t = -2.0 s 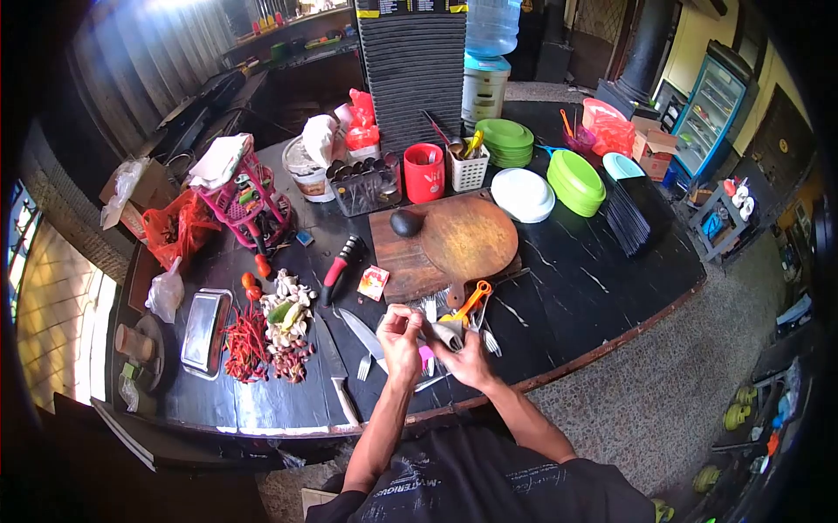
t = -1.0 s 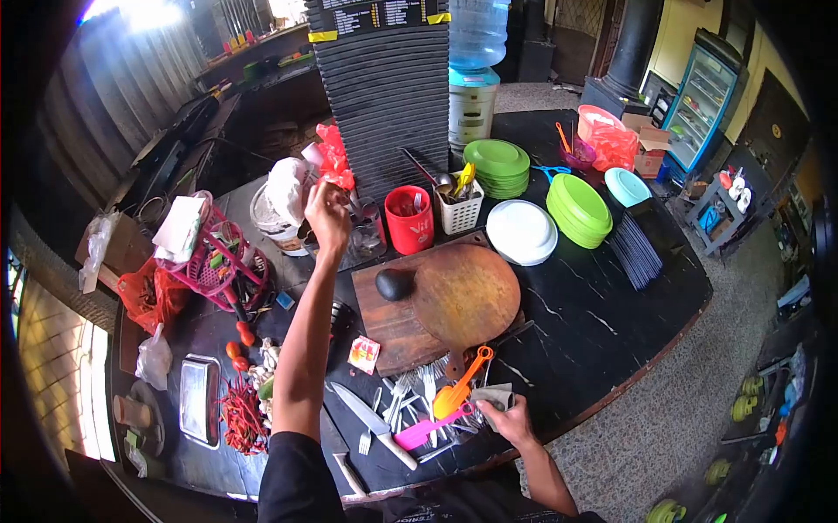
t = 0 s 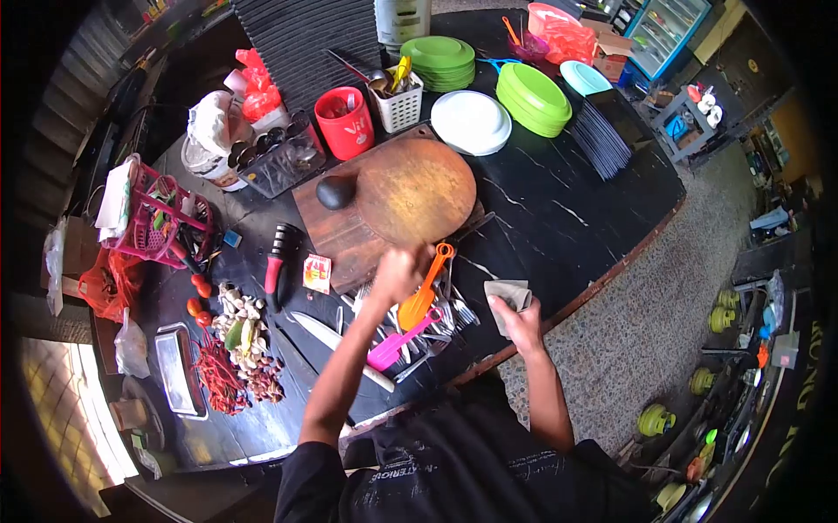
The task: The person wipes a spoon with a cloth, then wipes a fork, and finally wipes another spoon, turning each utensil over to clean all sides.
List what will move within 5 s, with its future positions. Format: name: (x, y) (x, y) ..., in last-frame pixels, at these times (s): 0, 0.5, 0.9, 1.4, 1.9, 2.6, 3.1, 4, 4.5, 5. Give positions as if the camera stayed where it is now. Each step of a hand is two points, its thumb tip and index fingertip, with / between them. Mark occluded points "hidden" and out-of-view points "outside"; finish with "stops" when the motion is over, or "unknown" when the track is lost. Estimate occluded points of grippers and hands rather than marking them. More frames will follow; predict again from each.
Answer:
grey cloth: (505, 298) (497, 330) (505, 341) (497, 330) (460, 372) (457, 352) (454, 385) (461, 349) (457, 360) (471, 322)
metal fork: (460, 305) (460, 305) (472, 317) (477, 345) (431, 342) (454, 366) (423, 348) (431, 354) (431, 355) (441, 338)
left hand: (427, 256)/(422, 255) (444, 315)/(449, 309) (480, 289)/(481, 285) (458, 308)/(458, 312) (414, 304)/(414, 309) (422, 324)/(420, 331) (394, 318)/(396, 321) (444, 347)/(451, 344) (432, 342)/(433, 322) (443, 346)/(442, 325)
right hand: (492, 299)/(493, 292) (484, 331)/(484, 320) (494, 342)/(492, 332) (490, 332)/(492, 312) (457, 372)/(445, 361) (455, 350)/(444, 331) (449, 385)/(433, 380) (463, 346)/(448, 336) (458, 356)/(444, 350) (463, 318)/(460, 302)

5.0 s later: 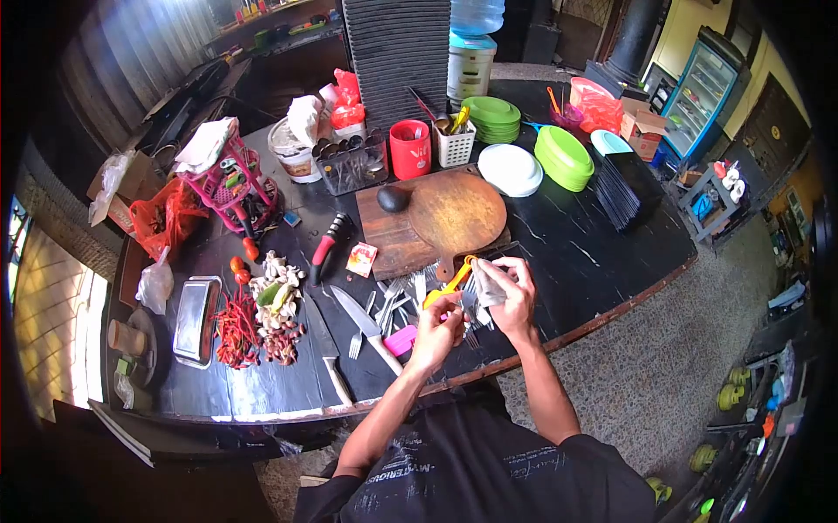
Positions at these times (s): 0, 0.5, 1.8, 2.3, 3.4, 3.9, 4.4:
grey cloth: (488, 284) (479, 287) (442, 318) (463, 300) (455, 298) (437, 317) (478, 292)
metal fork: (461, 306) (453, 301) (417, 301) (436, 317) (433, 306) (402, 293) (331, 180)
left hand: (462, 310)/(464, 295) (451, 304)/(443, 293) (402, 265)/(404, 274) (414, 273)/(417, 280) (416, 287)/(415, 285) (380, 268)/(382, 274) (293, 173)/(294, 175)
right hand: (483, 283)/(483, 261) (466, 282)/(462, 275) (429, 332)/(432, 324) (456, 310)/(453, 286) (445, 305)/(448, 285) (433, 328)/(432, 310) (469, 294)/(473, 287)

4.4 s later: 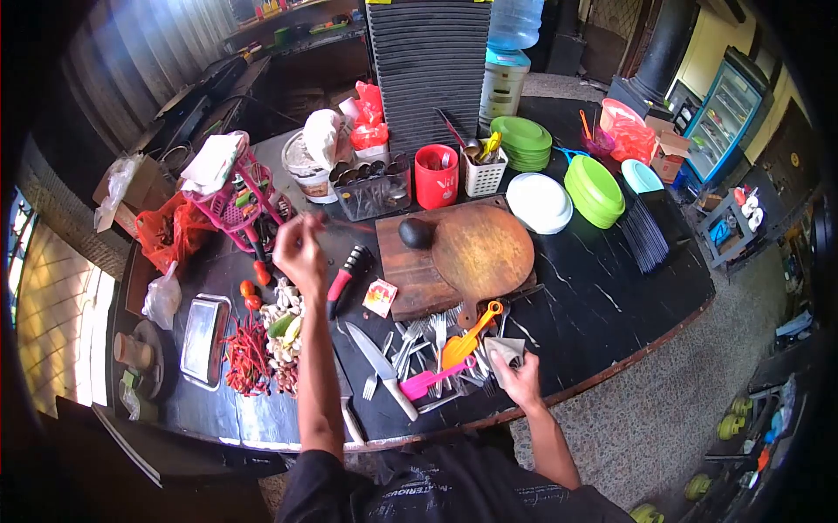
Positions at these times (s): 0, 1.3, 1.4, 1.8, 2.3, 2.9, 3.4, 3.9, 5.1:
grey cloth: (503, 353) (518, 352) (532, 355) (544, 371) (545, 365) (546, 357) (513, 348) (496, 357) (521, 330)
metal fork: hidden hidden hidden (498, 339) (507, 306) (493, 342) (486, 352) (479, 361) (481, 353)
left hand: (307, 217)/(309, 218) (373, 182)/(355, 160) (401, 202)/(392, 199) (501, 339)/(502, 330) (502, 328)/(497, 324) (493, 336)/(498, 334) (484, 357)/(483, 345) (482, 358)/(487, 350) (484, 358)/(486, 365)
right hand: (493, 355)/(497, 346) (510, 349)/(512, 346) (525, 350)/(525, 348) (538, 366)/(537, 361) unknown

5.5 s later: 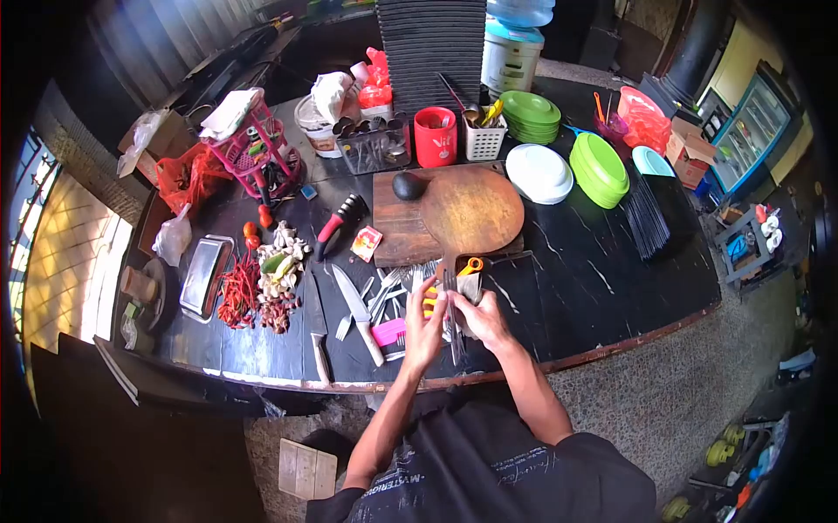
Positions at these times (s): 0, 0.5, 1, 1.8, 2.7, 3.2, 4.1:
grey cloth: (467, 290) (453, 318) (472, 287) (475, 329) (446, 294) (476, 280) (505, 256)
metal fork: (452, 314) (429, 305) (444, 305) (438, 286) (426, 282) (401, 193) hidden
left hand: (441, 296)/(436, 288) (408, 265)/(412, 266) (419, 267)/(422, 268) (418, 261)/(420, 263) (420, 264)/(418, 268) (374, 170)/(375, 177) (407, 132)/(400, 107)
right hand: (452, 295)/(447, 293) (440, 325)/(437, 319) (468, 294)/(465, 275) (477, 332)/(461, 319) (435, 304)/(433, 291) (465, 286)/(462, 276) (496, 255)/(494, 250)

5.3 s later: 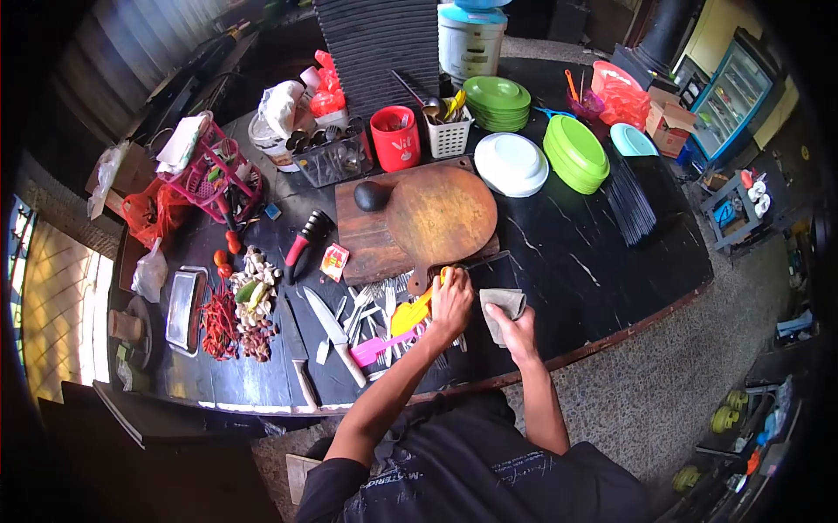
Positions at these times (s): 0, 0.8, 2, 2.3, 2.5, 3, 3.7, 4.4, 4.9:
grey cloth: (501, 309) (501, 320) (445, 327) (448, 333) (458, 329) (443, 348) (441, 313) (436, 315) (457, 288)
metal spoon: hidden (466, 308) (419, 309) (420, 311) (426, 296) (403, 288) (426, 302) (423, 304) (431, 317)
left hand: (466, 295)/(466, 278) (466, 310)/(478, 289) (407, 276)/(402, 278) (400, 272)/(395, 271) (411, 281)/(415, 278) (404, 287)/(413, 277) (429, 309)/(436, 296) (425, 313)/(433, 293) (425, 322)/(440, 324)
right hand: (489, 306)/(489, 297) (488, 317)/(488, 308) (430, 334)/(436, 328) (433, 342)/(433, 334) (443, 329)/(440, 322) (434, 352)/(431, 341) (447, 316)/(436, 296) (447, 318)/(430, 297) (448, 299)/(445, 281)

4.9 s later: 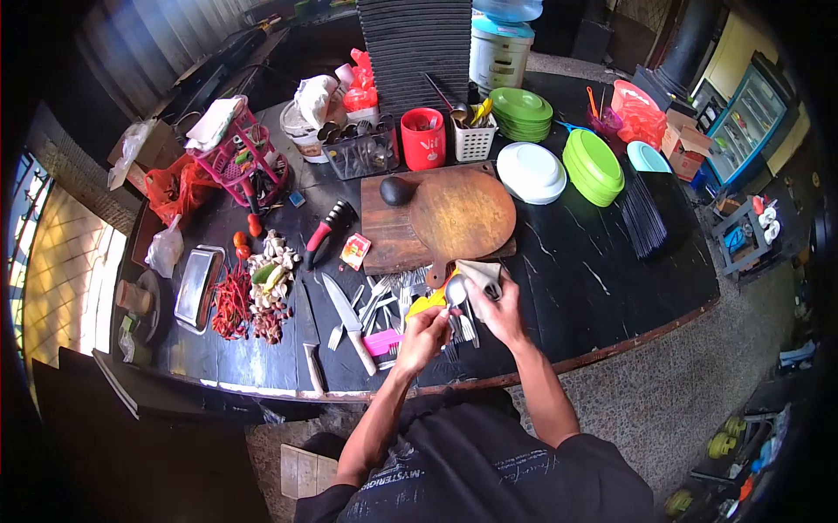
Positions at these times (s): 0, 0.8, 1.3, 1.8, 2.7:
grey cloth: (478, 276) (464, 300) (451, 314) (459, 318) (447, 331)
metal spoon: (449, 305) (444, 298) (430, 303) (412, 304) (413, 297)
left hand: (443, 310)/(457, 313) (439, 302)/(433, 300) (425, 275)/(427, 277) (382, 269)/(386, 271) (383, 268)/(388, 271)
right hand: (469, 287)/(467, 269) (446, 300)/(446, 302) (434, 325)/(431, 317) (453, 321)/(445, 312) (450, 329)/(433, 315)

